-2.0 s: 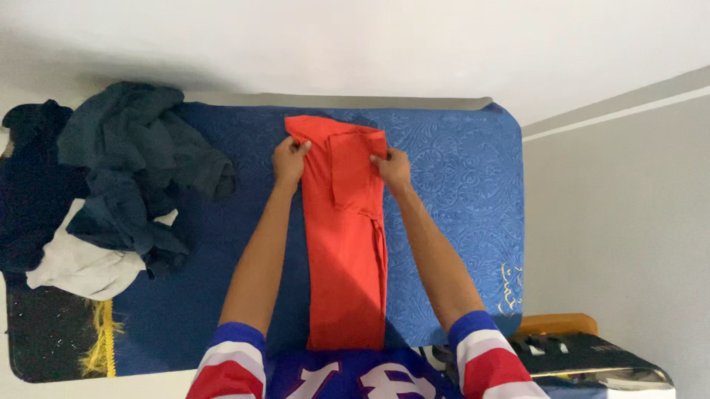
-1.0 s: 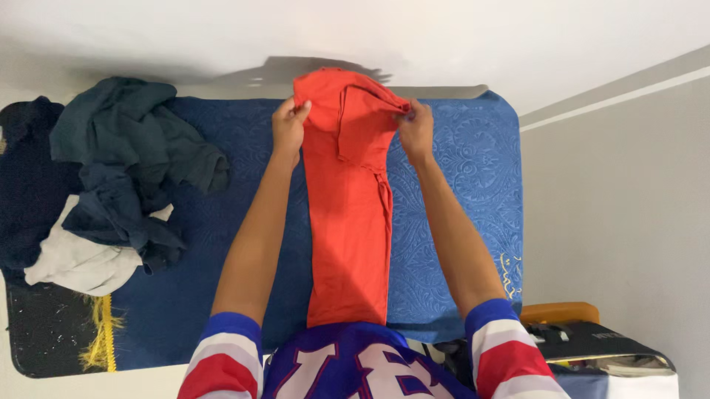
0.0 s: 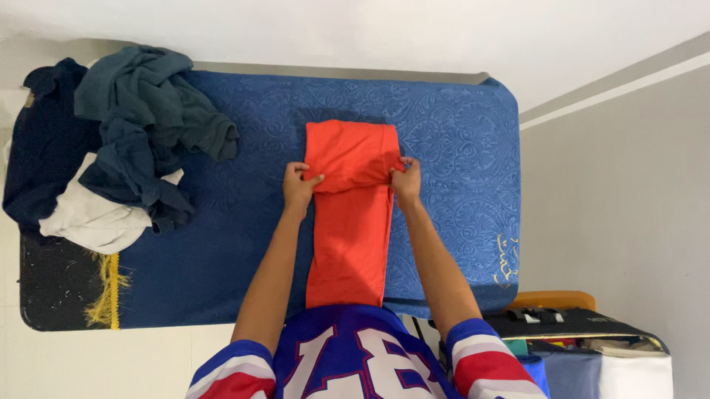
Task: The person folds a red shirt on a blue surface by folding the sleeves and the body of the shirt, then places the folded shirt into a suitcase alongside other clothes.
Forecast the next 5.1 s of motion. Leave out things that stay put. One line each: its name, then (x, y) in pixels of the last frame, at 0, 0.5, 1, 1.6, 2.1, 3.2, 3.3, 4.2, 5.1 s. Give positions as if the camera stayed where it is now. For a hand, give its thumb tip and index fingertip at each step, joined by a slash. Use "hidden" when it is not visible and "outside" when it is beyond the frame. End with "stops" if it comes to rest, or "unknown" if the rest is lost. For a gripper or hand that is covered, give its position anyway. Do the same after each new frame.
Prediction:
red shirt: (352, 206) (356, 219) (367, 216) (374, 183) (370, 179) (358, 187) (357, 192) (354, 206) (360, 185)
left hand: (323, 174)/(309, 165) (335, 225)/(319, 224) (346, 275)/(341, 278) (347, 256)/(346, 264) (337, 238)/(328, 243) (330, 113)/(329, 116) (326, 114)/(328, 115) (315, 129)/(305, 126) (326, 120)/(329, 108)
right hand: (390, 163)/(400, 151) (381, 224)/(396, 219) (382, 272)/(384, 282) (387, 259)/(384, 271) (393, 245)/(400, 261) (377, 113)/(395, 105) (383, 112)/(391, 115) (391, 131)/(395, 132) (395, 128)/(393, 109)

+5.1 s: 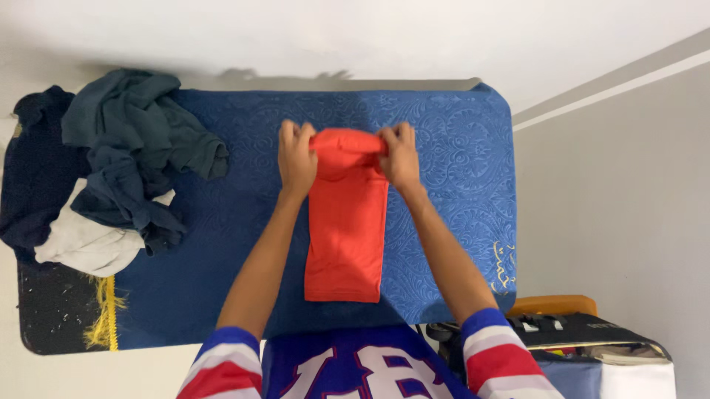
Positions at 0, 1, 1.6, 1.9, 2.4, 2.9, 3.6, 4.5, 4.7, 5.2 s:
red shirt: (346, 213) (352, 208) (347, 212) (342, 217) (344, 223) (349, 218) (355, 204) (349, 185) (348, 190) (351, 212)
left hand: (310, 148)/(312, 136) (331, 156)/(320, 157) (315, 146)/(310, 154) (305, 150)/(305, 163) (316, 166)/(312, 178) (324, 194)/(315, 193) (336, 177)/(320, 166) (338, 155)/(327, 130) (333, 160)/(329, 134) (331, 251)/(315, 237)
right hand: (383, 153)/(379, 134) (386, 155)/(394, 162) (395, 153)/(396, 164) (388, 158)/(390, 167) (393, 174)/(394, 181) (383, 200)/(389, 202) (389, 177)/(402, 167) (376, 140)/(385, 125) (374, 157)/(386, 132) (363, 250)/(373, 228)

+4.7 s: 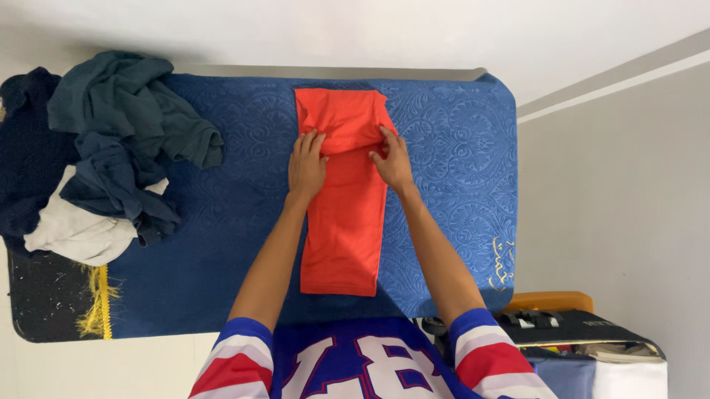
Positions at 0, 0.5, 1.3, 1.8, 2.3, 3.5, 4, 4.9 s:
red shirt: (344, 190) (347, 213) (360, 202) (359, 201) (363, 191) (357, 186) (359, 227) (359, 195)
left hand: (327, 159)/(322, 132) (328, 254)/(311, 240) (335, 279)/(324, 284) (332, 304)/(335, 272) (339, 263)/(332, 253) (332, 248)/(316, 236) (333, 274)/(315, 264) (331, 97)/(325, 91)
right hand: (370, 154)/(382, 127) (362, 252)/(371, 230) (381, 279)/(393, 268) (397, 285)/(386, 269) (392, 262)/(396, 249) (386, 251)/(395, 238) (388, 275)/(397, 270) (406, 118)/(404, 125)

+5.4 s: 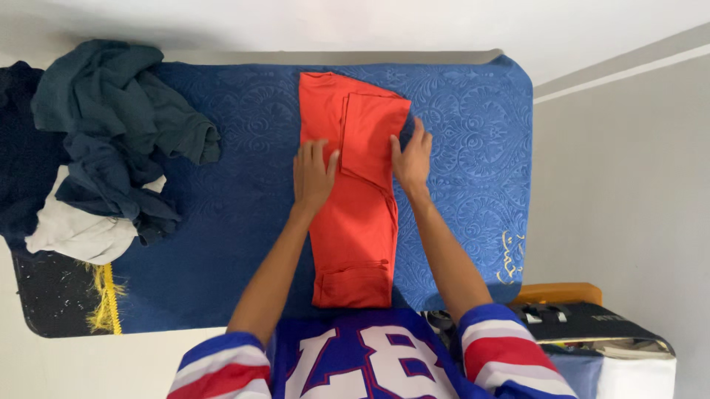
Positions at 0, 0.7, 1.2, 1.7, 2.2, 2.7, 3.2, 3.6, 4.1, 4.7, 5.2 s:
red shirt: (353, 191) (369, 204) (373, 188) (373, 188) (375, 185) (368, 178) (369, 204) (366, 190) (357, 170) (362, 163) (364, 161)
left hand: (337, 153)/(325, 142) (357, 309)/(344, 292) (350, 277)/(336, 269) (350, 272)/(341, 267) (346, 292)/(323, 263) (348, 279)/(346, 269) (342, 304)/(346, 283) (350, 279)/(339, 260) (327, 210)/(323, 211) (339, 222)/(311, 204) (338, 240)/(335, 211)
right hand: (392, 136)/(420, 114) (389, 301)/(395, 286) (394, 280)/(402, 272) (399, 275)/(411, 265) (400, 293)/(417, 267) (404, 275)/(414, 267) (403, 310)/(402, 289) (409, 265)/(410, 260) (391, 211)/(398, 213) (387, 225)/(421, 208) (401, 248)/(400, 213)

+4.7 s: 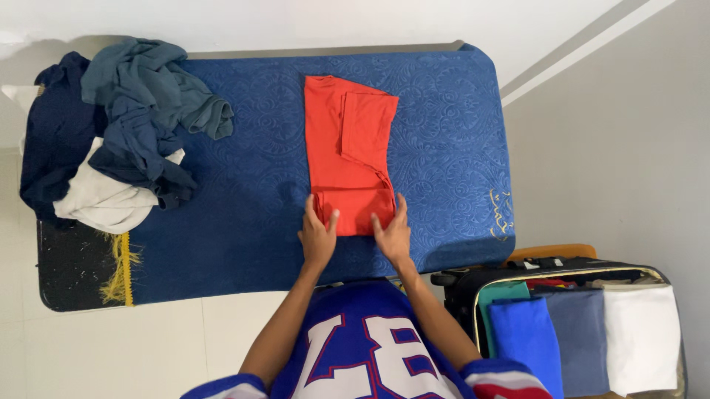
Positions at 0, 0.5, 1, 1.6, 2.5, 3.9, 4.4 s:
red shirt: (348, 157) (352, 158) (349, 174) (338, 171) (345, 170) (348, 160) (341, 159)
left hand: (332, 209)/(307, 196) (333, 232)/(329, 204) (336, 240)/(331, 227) (310, 189)/(312, 193) (306, 186)/(309, 195) (329, 162)/(325, 156) (305, 146)/(298, 149)
right hand: (375, 210)/(403, 193) (390, 234)/(387, 202) (394, 231)/(388, 218) (371, 179)/(376, 188) (376, 187)/(382, 193) (377, 159)/(380, 158) (372, 135)/(393, 132)

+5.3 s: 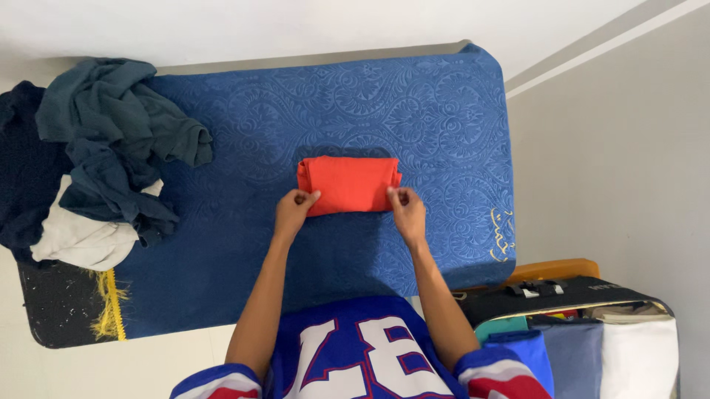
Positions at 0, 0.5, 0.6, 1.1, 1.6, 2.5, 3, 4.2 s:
left hand: (317, 192)/(311, 201) (310, 220)/(304, 221) (312, 220)/(304, 220) (317, 221)/(311, 224) (310, 214)/(305, 217) (310, 185)/(299, 197) (303, 157)/(296, 165) (305, 149)/(302, 158)
right hand: (391, 188)/(393, 194) (385, 215)/(393, 214) (384, 216)/(392, 214) (381, 215)/(392, 206) (391, 207)/(394, 205) (390, 179)/(391, 179) (378, 152)/(381, 160) (390, 152)/(396, 161)

